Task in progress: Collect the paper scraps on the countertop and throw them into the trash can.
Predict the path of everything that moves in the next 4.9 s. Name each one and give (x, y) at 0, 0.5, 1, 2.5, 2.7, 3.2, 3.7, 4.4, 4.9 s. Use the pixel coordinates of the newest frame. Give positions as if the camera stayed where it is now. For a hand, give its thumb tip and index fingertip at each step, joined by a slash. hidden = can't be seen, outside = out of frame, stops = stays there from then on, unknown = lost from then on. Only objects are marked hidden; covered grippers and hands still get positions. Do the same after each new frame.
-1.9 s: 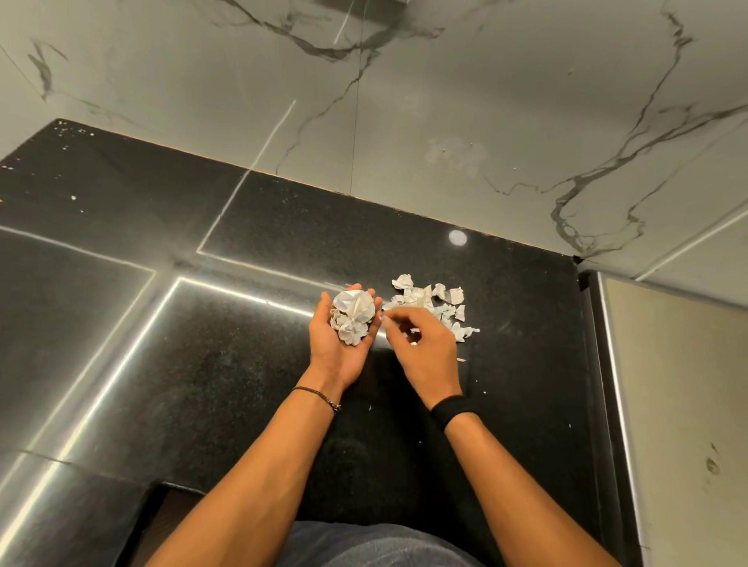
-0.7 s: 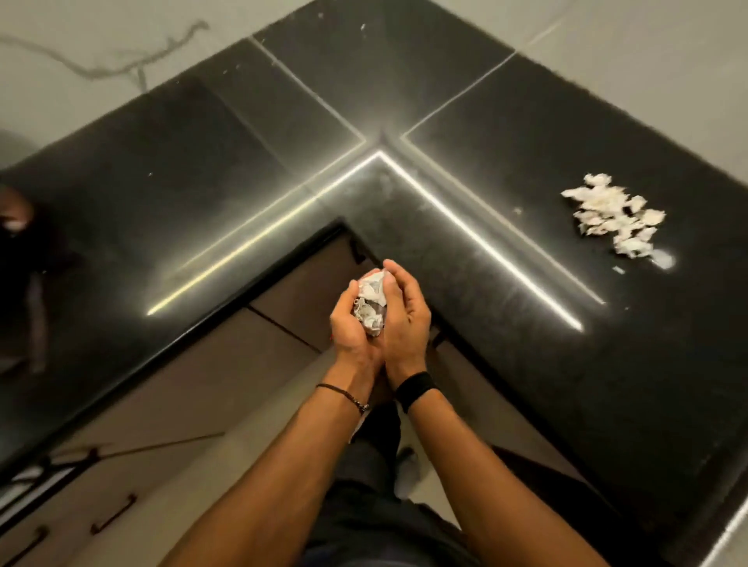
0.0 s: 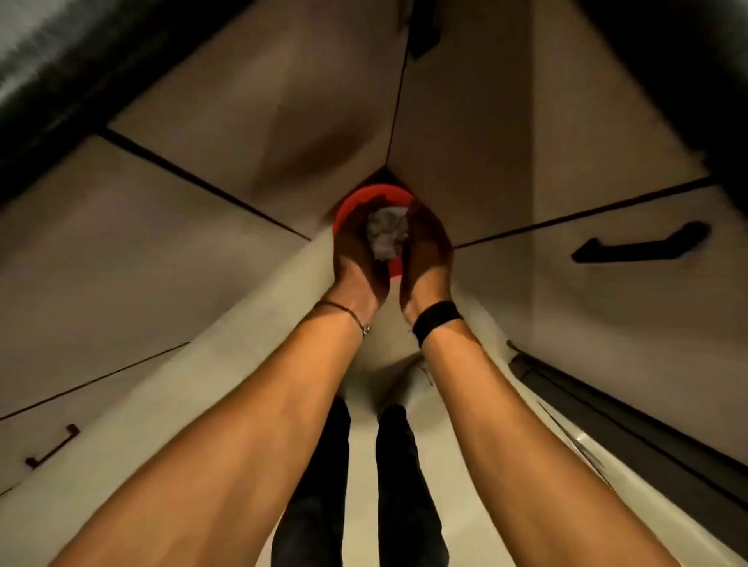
left hand: (368, 213)/(389, 216) (353, 222)/(377, 214) unknown
right hand: (407, 218)/(402, 213) (426, 251)/(421, 244) unknown

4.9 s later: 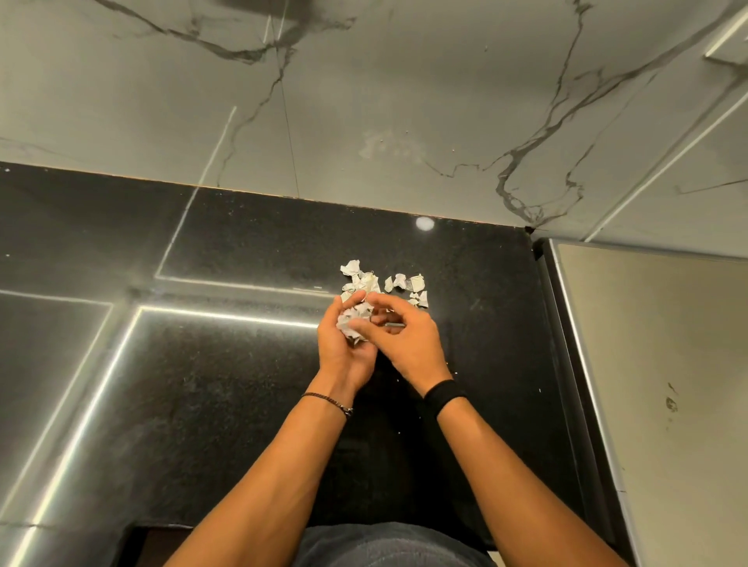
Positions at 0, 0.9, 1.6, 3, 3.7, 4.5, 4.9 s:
bunch of white paper scraps: (353, 324) (346, 323) (353, 325) (374, 318) (384, 320) (369, 326) (355, 329)
left hand: (348, 297)/(368, 296) (334, 299)/(353, 295) (348, 304)/(364, 301) (368, 295)/(388, 291) (380, 293)/(400, 287) (363, 300)/(381, 297) (344, 302)/(365, 293)
right hand: (358, 320)/(366, 299) (366, 319)/(363, 309) (398, 325)/(393, 322) (421, 302)/(419, 286) (402, 307)/(395, 298) (404, 309)/(401, 302) (391, 296)/(381, 275)

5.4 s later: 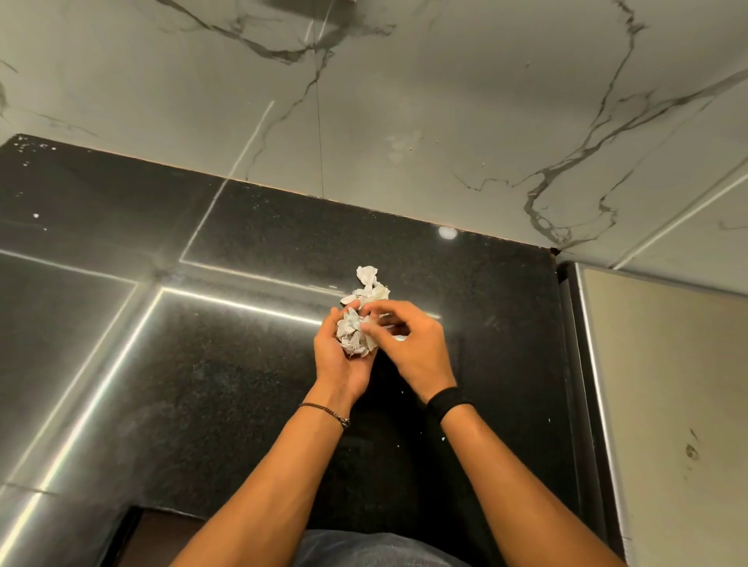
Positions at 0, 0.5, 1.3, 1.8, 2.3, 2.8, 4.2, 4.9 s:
bunch of white paper scraps: (355, 333) (342, 333) (364, 324) (282, 469) outside (243, 551) hidden hidden
left hand: (341, 311)/(364, 303) (325, 310)/(349, 302) (343, 300)/(371, 289) (247, 452)/(273, 429) outside (229, 556)/(244, 537) (305, 545)/(334, 502) (308, 307)/(332, 299)
right hand: (367, 326)/(371, 309) (370, 325)/(380, 325) (414, 302)/(395, 291) (305, 424)/(281, 415) outside (244, 545)/(245, 537) (407, 531)/(384, 506) (378, 335)/(376, 314)

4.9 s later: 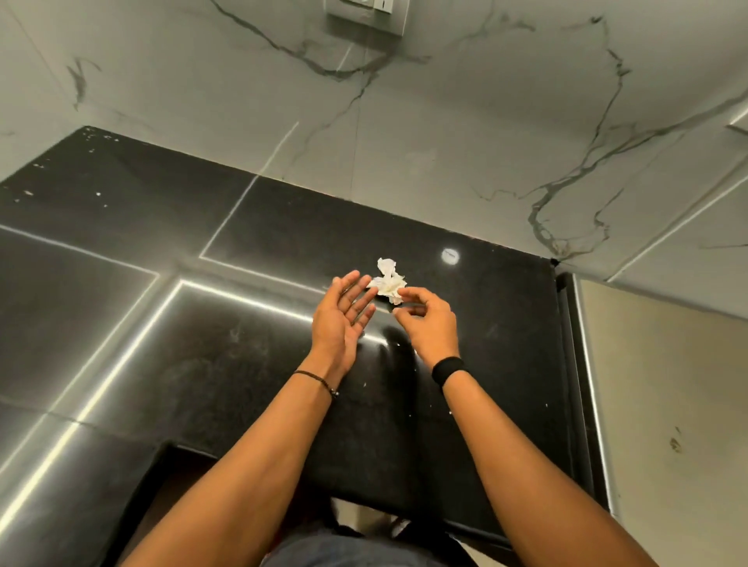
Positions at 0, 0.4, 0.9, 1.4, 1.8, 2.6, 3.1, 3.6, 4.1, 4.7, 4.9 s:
bunch of white paper scraps: (388, 283) (388, 283) (364, 276) (352, 294) (358, 292) (355, 286) (357, 285) (341, 285) (352, 282) (347, 285) (351, 272)
left hand: (341, 280)/(360, 277) (334, 258)/(352, 259) (348, 256)/(373, 260) (349, 267)/(363, 263) (341, 264)/(363, 260) (343, 260)/(361, 255) (347, 257)/(367, 254) (326, 259)/(346, 249) (338, 258)/(355, 246) (335, 258)/(351, 249) (341, 252)/(360, 240)
right hand: (398, 312)/(398, 294) (395, 291)/(401, 286) (382, 278)/(383, 272) (395, 292)/(400, 283) (399, 282)/(398, 269) (390, 277)/(386, 271) (374, 266)/(374, 259) (382, 291)/(379, 283) (374, 254)/(372, 249) (358, 255)/(359, 251) (364, 262)/(361, 251)

